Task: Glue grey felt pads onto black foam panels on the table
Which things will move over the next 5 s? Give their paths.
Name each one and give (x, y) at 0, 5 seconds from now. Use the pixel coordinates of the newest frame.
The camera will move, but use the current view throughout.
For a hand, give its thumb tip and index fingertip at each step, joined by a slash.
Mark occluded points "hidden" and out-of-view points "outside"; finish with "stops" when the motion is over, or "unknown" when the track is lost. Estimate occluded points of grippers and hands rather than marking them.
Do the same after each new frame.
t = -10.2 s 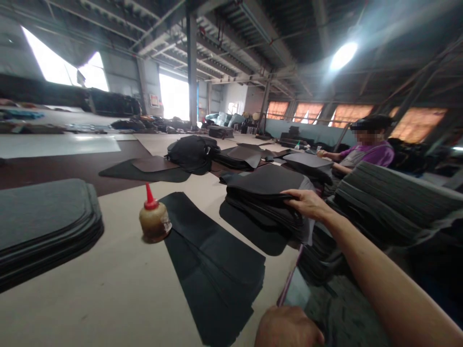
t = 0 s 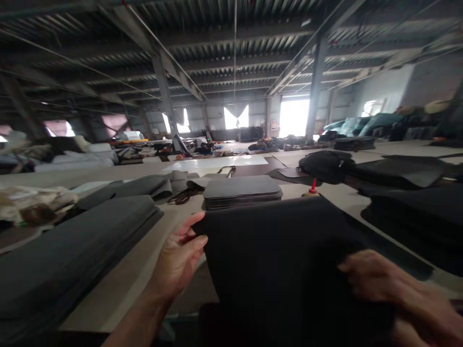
black foam panel: (282, 270) (258, 247)
left hand: (208, 237)/(199, 216) (271, 288)/(274, 278)
right hand: (361, 290)/(352, 292) (345, 256)/(339, 251)

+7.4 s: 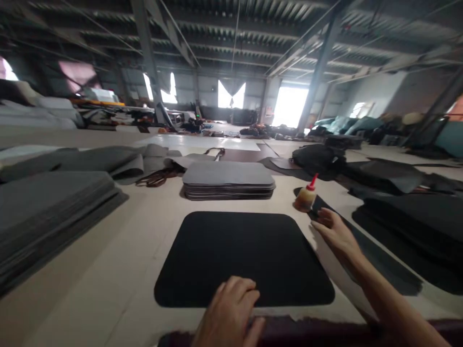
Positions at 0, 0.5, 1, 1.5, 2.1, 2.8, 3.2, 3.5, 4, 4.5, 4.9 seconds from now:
glue bottle with red nozzle: (306, 198) (289, 210) (267, 227) (235, 252) (212, 261) (204, 263) (199, 252) (198, 254) (199, 224) (201, 236) (202, 227)

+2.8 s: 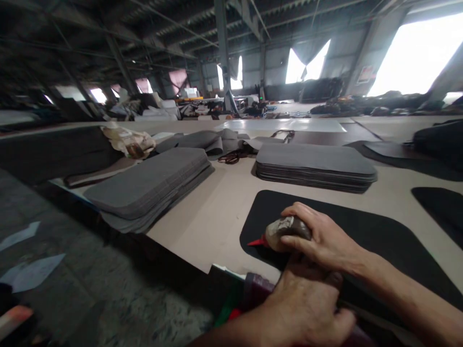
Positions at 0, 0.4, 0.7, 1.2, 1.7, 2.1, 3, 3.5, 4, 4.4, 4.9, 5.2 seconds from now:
glue bottle with red nozzle: (284, 232) (278, 222) (277, 223) (275, 198) (278, 209) (279, 201) (278, 183) (301, 183) (391, 201) outside outside outside
left hand: (361, 314)/(352, 271) (360, 312)/(342, 281) (360, 312)/(342, 281) (362, 317)/(342, 279) (362, 317)/(342, 280) (359, 316)/(342, 280) (358, 316)/(340, 281) (361, 320)/(344, 280) (357, 312)/(345, 280) (354, 310)/(345, 279) (350, 304)/(345, 277) (348, 303)/(345, 278)
right hand: (285, 234)/(284, 221) (280, 225)/(277, 211) (277, 223)/(275, 209) (278, 200)/(278, 190) (280, 210)/(279, 199) (282, 205)/(280, 194) (281, 185)/(282, 178) (303, 185)/(304, 178) (388, 201)/(392, 194) outside outside outside

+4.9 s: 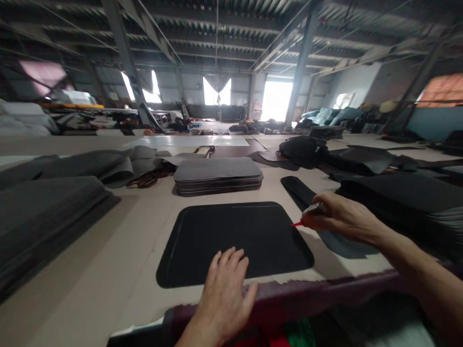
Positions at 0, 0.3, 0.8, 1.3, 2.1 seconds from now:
glue bottle with red nozzle: (315, 214) (344, 247) (342, 261) (289, 256) (204, 248)
left hand: (254, 282)/(250, 261) (253, 282)/(250, 262) (253, 282)/(250, 263) (161, 274)/(174, 265) (143, 280)/(156, 266)
right hand: (312, 216)/(317, 209) (334, 246)/(336, 233) (338, 264)/(336, 245) unknown

